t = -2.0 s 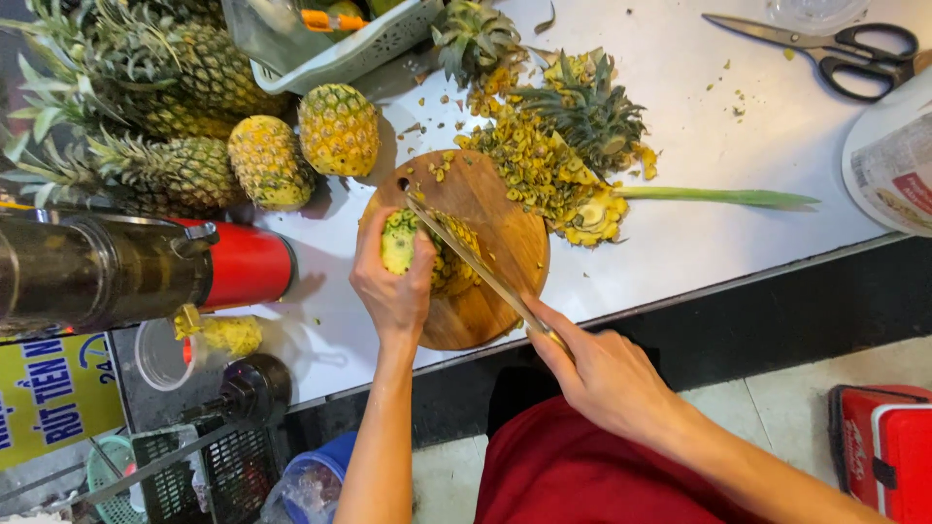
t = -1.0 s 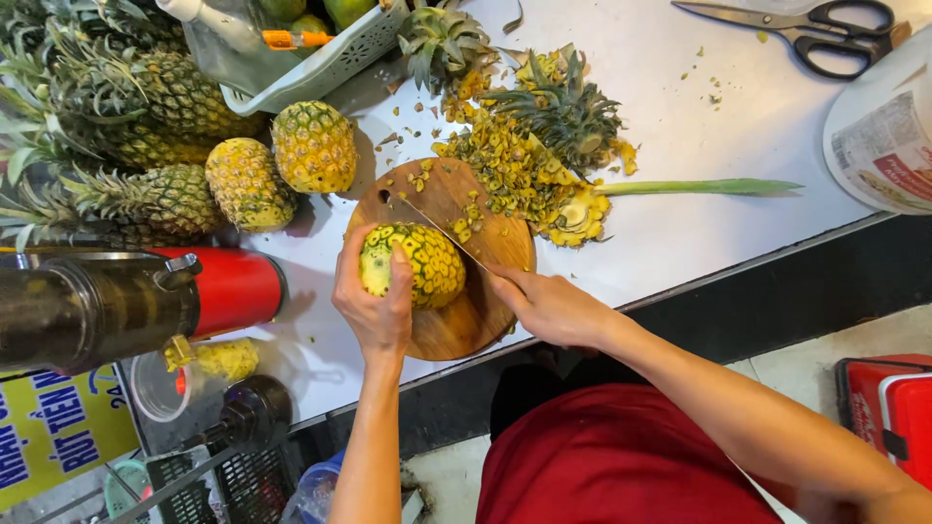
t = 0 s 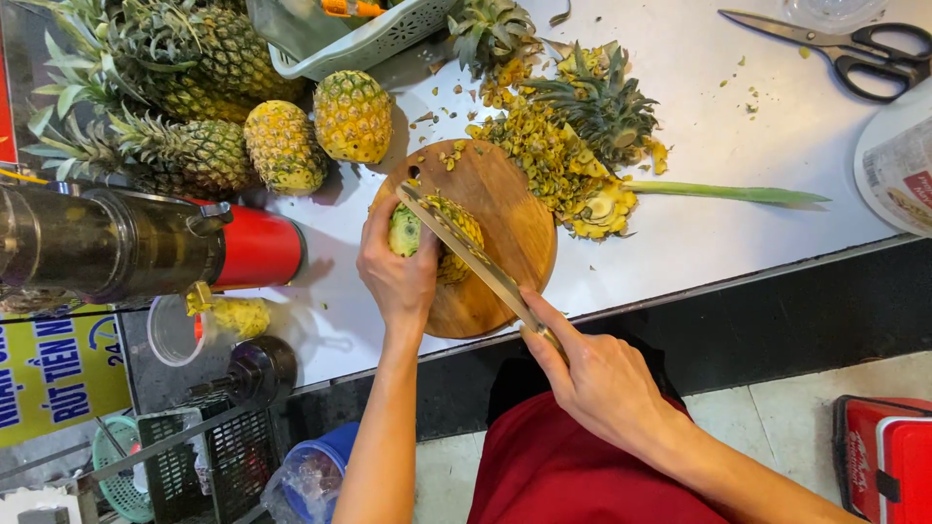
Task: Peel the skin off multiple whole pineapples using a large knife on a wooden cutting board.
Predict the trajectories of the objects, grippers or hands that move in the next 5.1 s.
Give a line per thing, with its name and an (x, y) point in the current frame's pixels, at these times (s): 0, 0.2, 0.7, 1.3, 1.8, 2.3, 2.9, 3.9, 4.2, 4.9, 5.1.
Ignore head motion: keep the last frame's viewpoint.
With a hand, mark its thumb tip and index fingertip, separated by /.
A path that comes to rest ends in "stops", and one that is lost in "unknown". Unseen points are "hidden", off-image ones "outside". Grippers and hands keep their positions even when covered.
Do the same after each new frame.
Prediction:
large knife: (491, 275) (467, 246) (460, 225) (513, 268) (504, 261) (519, 273) (508, 257) (460, 243) (492, 263) (502, 262) (489, 240)
right hand: (534, 341)/(528, 285) (509, 305)/(504, 255) (507, 287)/(501, 250) (543, 312)/(536, 277) (544, 311)/(534, 277) (547, 312)/(535, 283) (528, 280)/(522, 268) (502, 300)/(499, 251) (531, 320)/(526, 271) (540, 310)/(530, 275) (515, 273)/(510, 249)

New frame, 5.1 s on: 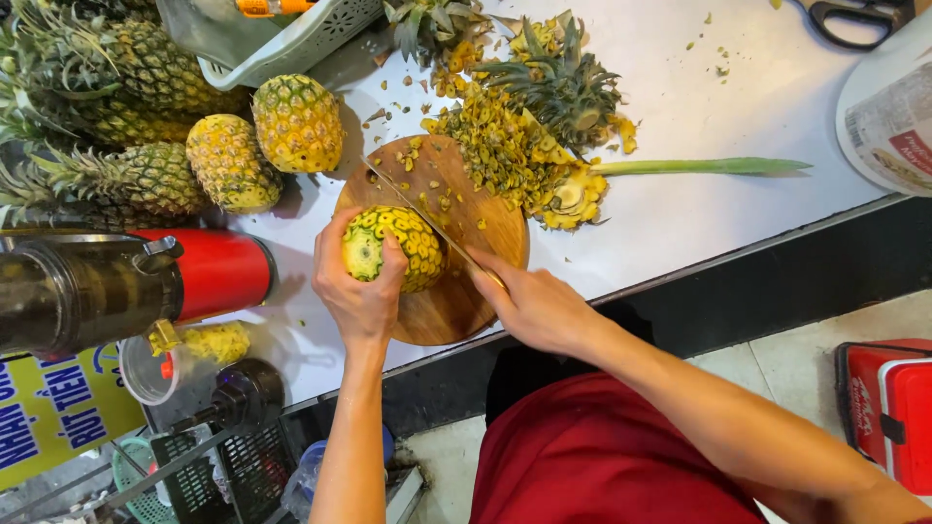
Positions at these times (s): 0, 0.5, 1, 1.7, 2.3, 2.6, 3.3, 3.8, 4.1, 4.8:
large knife: (453, 245) (472, 254) (486, 270) (501, 303) (542, 205) (542, 221) (576, 192) (553, 222) stops
trimmed yellow pineapple: (393, 249) (389, 252) (346, 295) (306, 351) (305, 325) (290, 330) (270, 338) stops
trimmed yellow pineapple: (299, 124) (299, 124) (299, 124) (299, 124) (299, 124) (299, 124) (321, 97) (372, 178) (395, 209) (398, 222)
left hand: (385, 238)/(357, 212) (378, 239)/(347, 216) (325, 310)/(302, 282) (297, 363)/(262, 348) (340, 314)/(283, 291) (332, 321)/(270, 295) (366, 106)/(281, 103) (410, 201)/(329, 141) (441, 240)/(354, 163) (430, 240)/(353, 172)
right hand: (482, 279)/(478, 250) (495, 276)/(488, 265) (515, 295)/(510, 276) (548, 310)/(538, 320) (564, 234)/(564, 240) (554, 249)/(559, 234) (597, 228)/(592, 226) (571, 256)/(572, 235) (567, 253)/(566, 229) (564, 255)/(563, 234)

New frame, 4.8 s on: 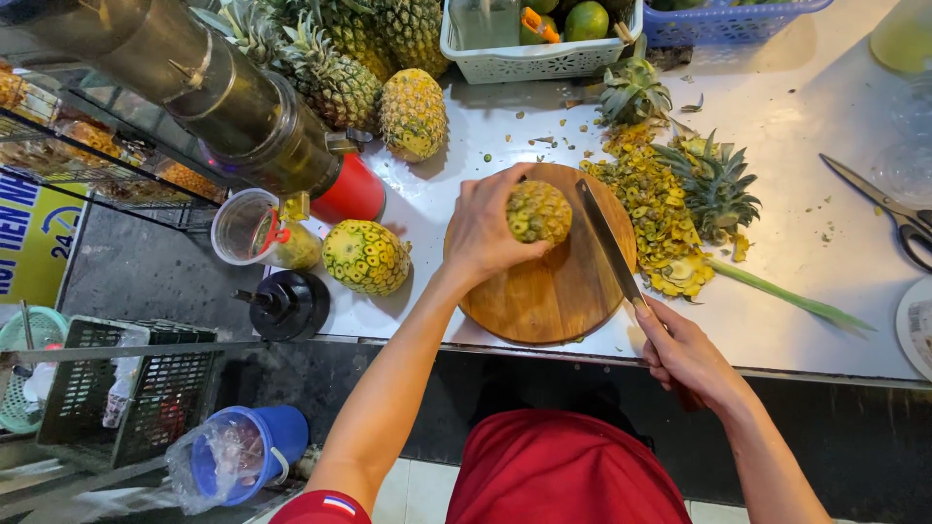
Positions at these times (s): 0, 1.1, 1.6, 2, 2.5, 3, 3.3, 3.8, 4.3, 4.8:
large knife: (626, 282) (563, 260) (564, 281) (567, 286) (550, 260) (556, 264) (555, 274) (563, 263) (558, 278) (540, 245)
left hand: (541, 245)/(522, 165) (540, 221)/(515, 191) (531, 218)/(501, 193) (524, 222)/(496, 196) stops
right hand: (637, 305)/(628, 296) (581, 318)/(591, 284) (587, 341)/(592, 306) (590, 338)/(590, 303) (572, 306)/(568, 281) (576, 299)/(564, 284) (573, 300)/(560, 295) (583, 319)/(581, 289) (582, 337)/(584, 298) (564, 295)/(561, 269)

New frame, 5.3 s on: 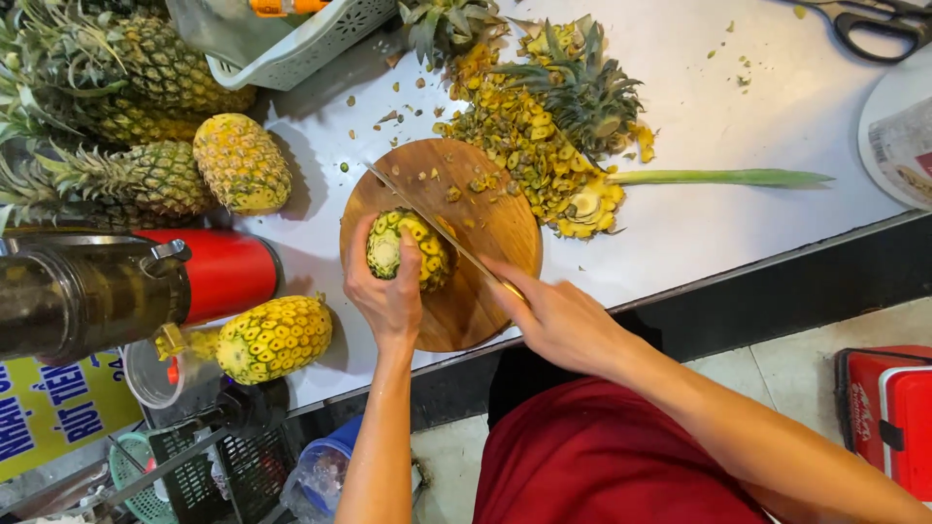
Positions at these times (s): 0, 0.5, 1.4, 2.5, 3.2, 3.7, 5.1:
large knife: (457, 247) (507, 286) (480, 300) (469, 267) (477, 255) (472, 296) (501, 288)
trimmed yellow pineapple: (409, 250) (415, 255) (411, 259) (412, 264) (425, 268) (413, 263) (415, 266)
left hand: (405, 236)/(378, 217) (405, 238)/(380, 221) (416, 244)/(377, 227) (414, 251)/(380, 230) (416, 260)/(389, 225) (424, 256)/(378, 235) (417, 258)/(382, 235)
right hand: (493, 292)/(488, 257) (536, 318)/(526, 294) (533, 361)/(520, 301) (518, 319)/(504, 282) (514, 286)/(511, 271) (528, 358)/(515, 301) (546, 337)/(527, 299)

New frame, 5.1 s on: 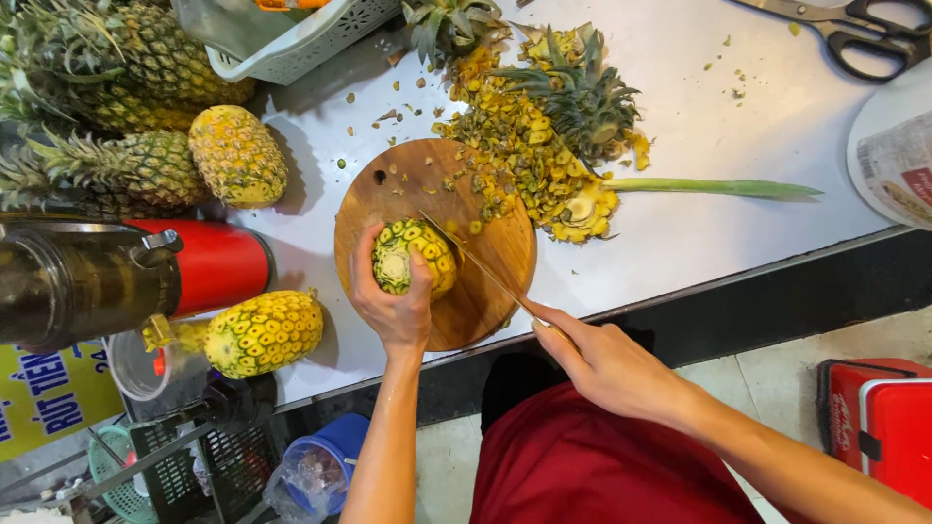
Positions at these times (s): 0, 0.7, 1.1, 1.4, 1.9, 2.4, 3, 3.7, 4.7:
large knife: (499, 284) (510, 218) (473, 301) (432, 264) (451, 263) (494, 288) (471, 258) (467, 296) (485, 290)
left hand: (416, 250)/(381, 227) (424, 272)/(384, 214) (420, 253)/(373, 231) (418, 259)/(373, 232) (414, 257)/(378, 233) (416, 257)/(383, 233) (415, 260)/(384, 233) (419, 256)/(371, 232) (412, 259)/(378, 237)
right hand: (543, 333)/(525, 295) (541, 265)/(534, 238) (528, 365)/(514, 304) (487, 322)/(479, 272) (504, 320)/(495, 273) (538, 340)/(522, 295) (496, 283)/(494, 267) (521, 361)/(510, 298) (529, 339)/(518, 298)

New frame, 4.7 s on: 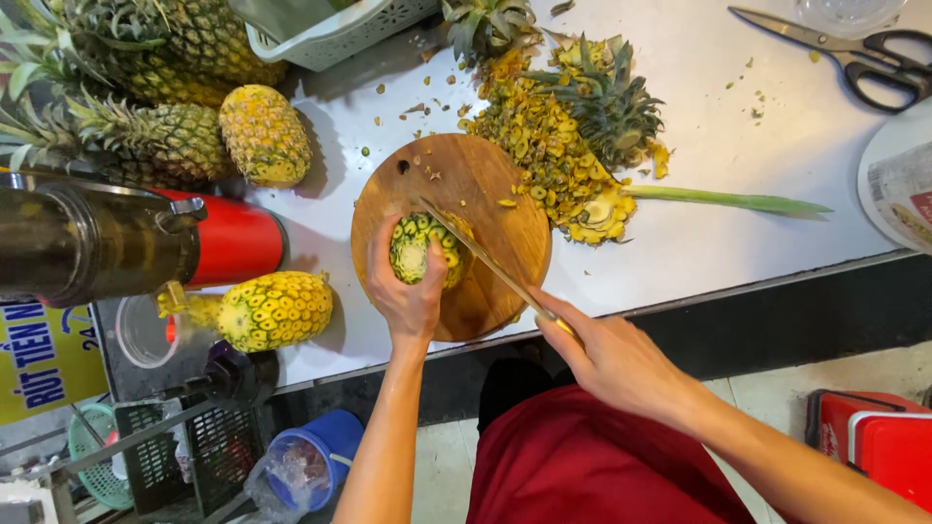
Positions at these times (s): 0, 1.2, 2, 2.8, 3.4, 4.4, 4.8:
large knife: (504, 277) (481, 271) (468, 262) (486, 254) (495, 253) (449, 249) (464, 255)
left hand: (434, 242)/(401, 219) (443, 251)/(401, 217) (427, 242)/(391, 219) (427, 243)/(398, 217) (436, 253)/(395, 201) (426, 242)/(397, 220) (427, 242)/(399, 217)
right hand: (546, 326)/(534, 288) (526, 331)/(521, 280) (514, 314)/(509, 266) (525, 297)/(517, 265) (532, 304)/(529, 261) (501, 306)/(495, 259) (507, 305)/(504, 262)

